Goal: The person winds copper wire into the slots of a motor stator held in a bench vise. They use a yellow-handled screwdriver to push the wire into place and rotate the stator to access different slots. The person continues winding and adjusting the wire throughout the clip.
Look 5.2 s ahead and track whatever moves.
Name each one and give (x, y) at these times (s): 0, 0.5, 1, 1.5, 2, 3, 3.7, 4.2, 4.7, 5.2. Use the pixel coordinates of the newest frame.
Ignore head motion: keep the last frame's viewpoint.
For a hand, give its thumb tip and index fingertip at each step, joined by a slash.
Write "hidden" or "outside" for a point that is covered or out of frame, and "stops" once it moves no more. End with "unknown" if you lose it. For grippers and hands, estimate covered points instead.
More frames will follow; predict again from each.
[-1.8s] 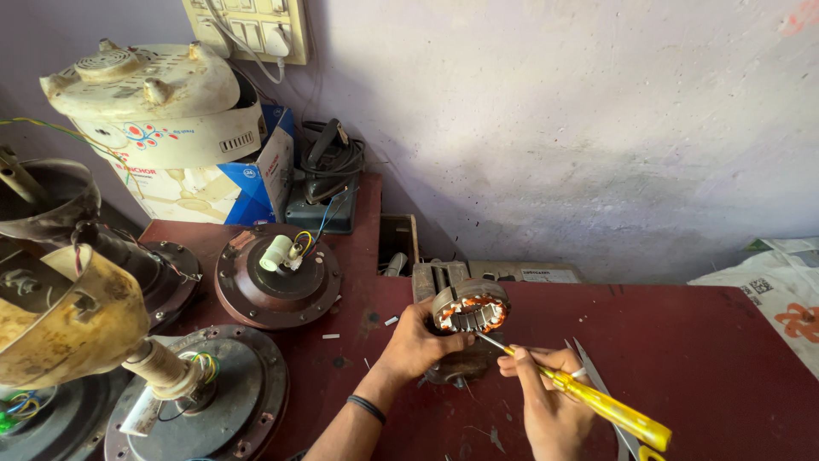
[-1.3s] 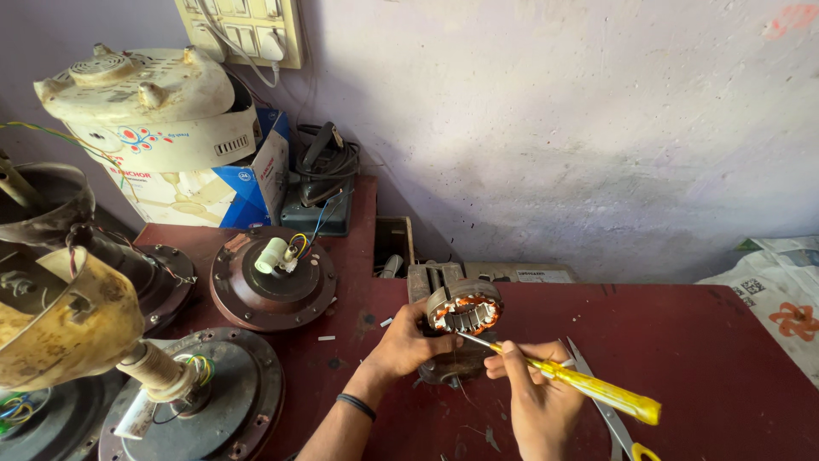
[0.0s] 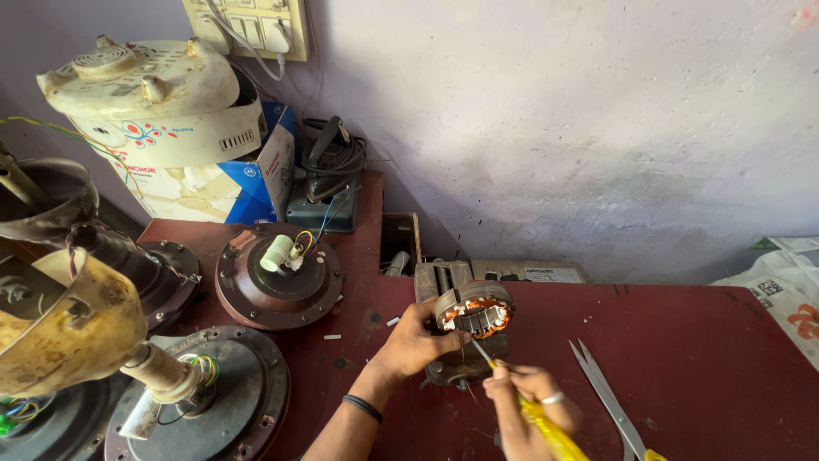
yellow-handled screwdriver: (531, 410) (521, 410) (519, 408) (521, 409) (521, 407) (507, 398) (506, 392) (509, 396) (540, 427) (575, 445)
left hand: (468, 342)/(470, 316) (473, 343)/(468, 318) (477, 343)/(468, 319) (480, 345)/(468, 320) (480, 343)/(469, 313) (480, 342)/(469, 321) (478, 342)/(468, 320) (477, 341)/(470, 313) (473, 350)/(469, 310) (470, 377)/(442, 307)
right hand: (501, 372)/(506, 385) (495, 374)/(507, 383) (497, 372)/(507, 383) (501, 377)/(508, 387) (501, 372)/(506, 386) (489, 362)/(502, 378) (487, 358)/(499, 371) (483, 357)/(496, 376) (527, 414)/(533, 420) (551, 442)/(565, 436)

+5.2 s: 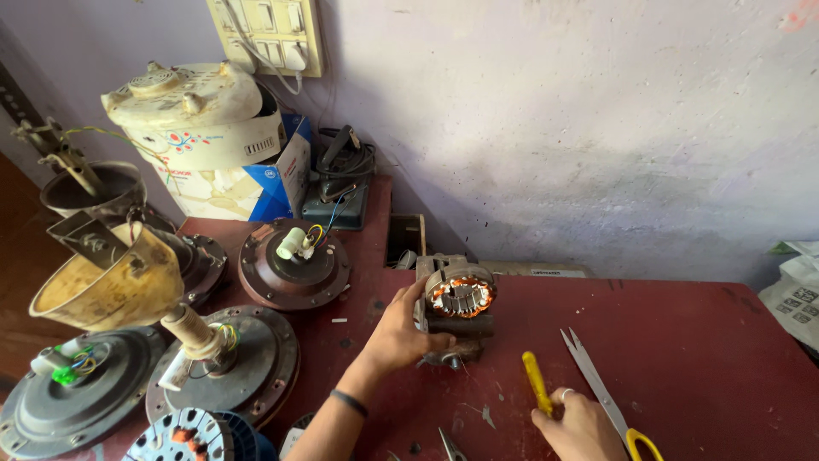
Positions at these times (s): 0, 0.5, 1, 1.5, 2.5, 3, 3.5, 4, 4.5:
thin copper wire strand: (463, 364) (460, 337) (459, 346) (456, 325) (491, 393) (483, 394) (469, 416) (471, 417) (480, 375)
left hand: (452, 341)/(431, 282) (466, 368)/(462, 352) (464, 368)/(474, 376) (444, 330)/(456, 351) (455, 306)/(469, 322) (464, 312)/(474, 324) (457, 318)/(476, 336) (454, 329)/(471, 351) (456, 327)/(422, 305)
right hand: (537, 414)/(552, 411) (480, 346)/(470, 332) (467, 350)/(462, 335) (469, 322)/(474, 315) (487, 324)/(465, 285) (481, 313)/(477, 295) (472, 314)/(468, 295) (473, 320)/(462, 293) (469, 321)/(459, 293)

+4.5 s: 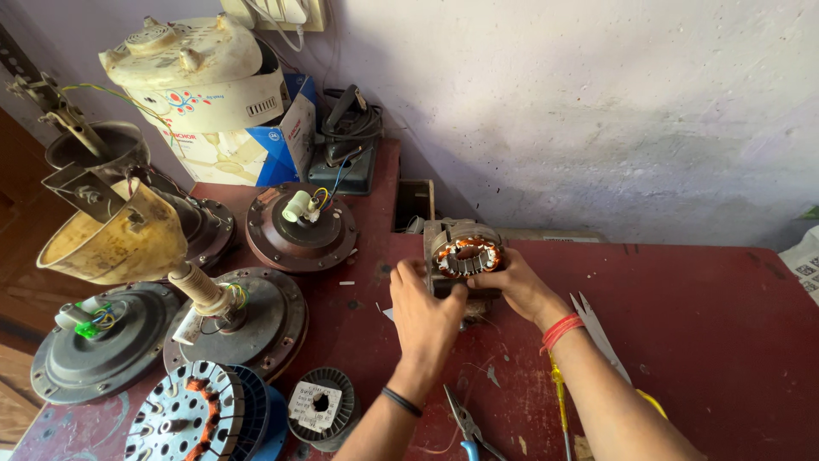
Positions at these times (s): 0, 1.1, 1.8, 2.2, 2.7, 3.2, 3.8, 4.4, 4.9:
thin copper wire strand: (482, 336) (485, 284) (459, 286) (457, 285) (457, 292) (452, 297) (453, 305) (450, 304) (447, 283)
left hand: (458, 286)/(424, 266) (458, 282)/(457, 245) (427, 279)/(456, 245) (433, 269)/(446, 265) (448, 279)/(454, 263) (454, 280)/(454, 254) (463, 279)/(456, 254) (451, 282)/(457, 245) (422, 271)/(455, 254)
right hand: (472, 282)/(463, 254) (490, 289)/(501, 278) (460, 291)/(460, 290) (457, 288)/(461, 291) (459, 296)/(461, 299) (452, 301)/(455, 307) (455, 310)/(458, 312) (449, 313)/(462, 299) (438, 288)/(450, 283)

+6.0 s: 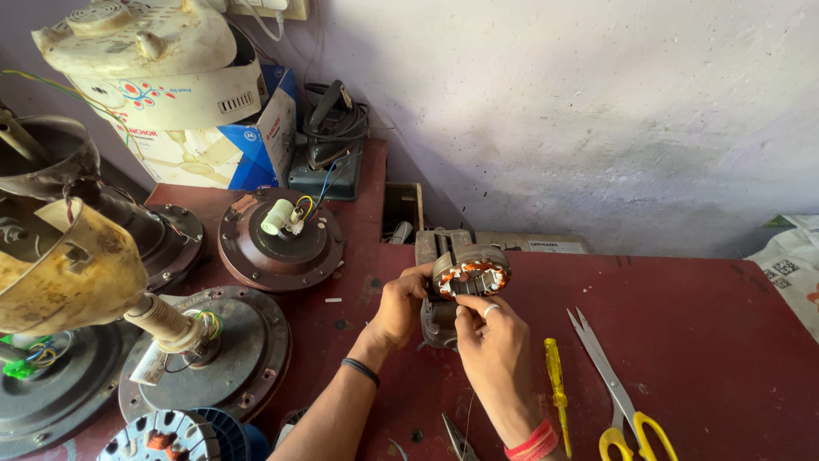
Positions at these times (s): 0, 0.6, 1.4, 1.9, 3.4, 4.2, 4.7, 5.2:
yellow-handled screwdriver: (559, 397) (559, 397) (559, 397) (559, 397) (558, 383) (548, 382) (549, 368) (568, 360)
thin copper wire strand: (459, 303) (456, 309) (465, 313) (465, 317) (483, 372) stops
left hand: (421, 287)/(454, 266) (423, 294)/(459, 274) (443, 309)/(457, 277) (449, 306)/(455, 268) (472, 307)/(469, 275) (472, 311)/(466, 288) stops
right hand: (461, 310)/(460, 296) (466, 316)/(468, 303) (476, 321)/(475, 298) (474, 329)/(476, 318) (547, 403)/(553, 411) (504, 340)/(513, 337) (504, 331)/(512, 330) (525, 322)/(526, 326)

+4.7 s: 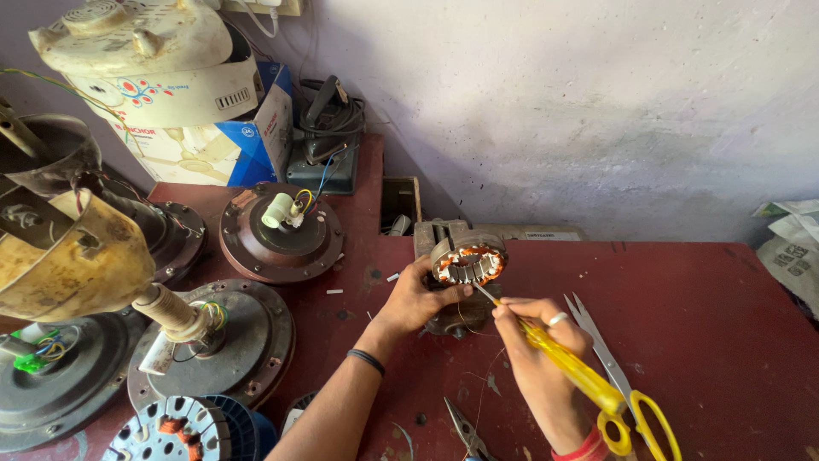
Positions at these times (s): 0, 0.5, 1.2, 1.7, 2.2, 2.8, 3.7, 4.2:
yellow-handled screwdriver: (545, 343) (563, 337) (543, 338) (514, 353) (497, 362) (519, 367) (549, 356) (518, 367)
left hand: (470, 293)/(463, 274) (467, 291)/(463, 271) (467, 295)/(457, 269) (457, 290)/(452, 272) (453, 292)/(450, 272) (459, 293)/(455, 267) (469, 296)/(460, 273) (468, 297)/(460, 271)
right hand: (501, 310)/(509, 309) (521, 301)/(523, 306) (501, 303)/(503, 306) (481, 323)/(485, 311) (467, 322)/(472, 314) (487, 333)/(491, 326) (510, 322)/(510, 316) (491, 324)/(496, 324)

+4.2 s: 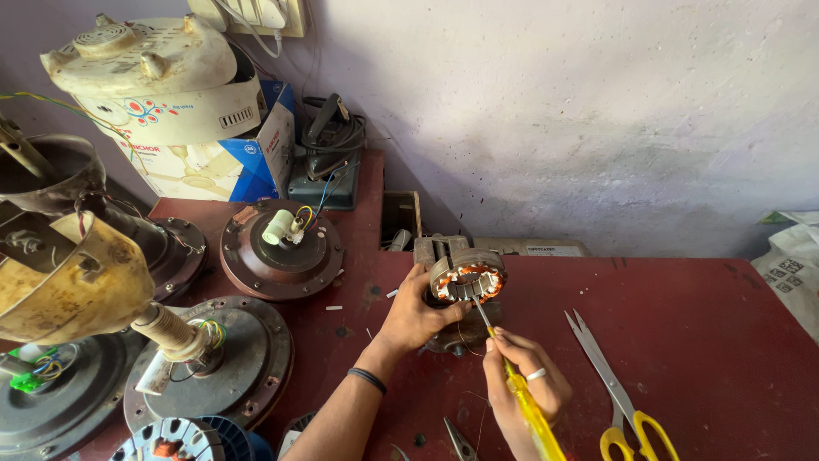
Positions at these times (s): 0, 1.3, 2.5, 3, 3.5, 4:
yellow-handled screwdriver: (517, 384) (506, 383) (530, 383) (519, 366) (504, 343) (504, 343)
right hand: (491, 339)/(495, 340) (481, 336)/(488, 336) (526, 392)/(536, 386) (462, 350)/(469, 333) (471, 367)/(473, 363) (474, 368)/(475, 369)

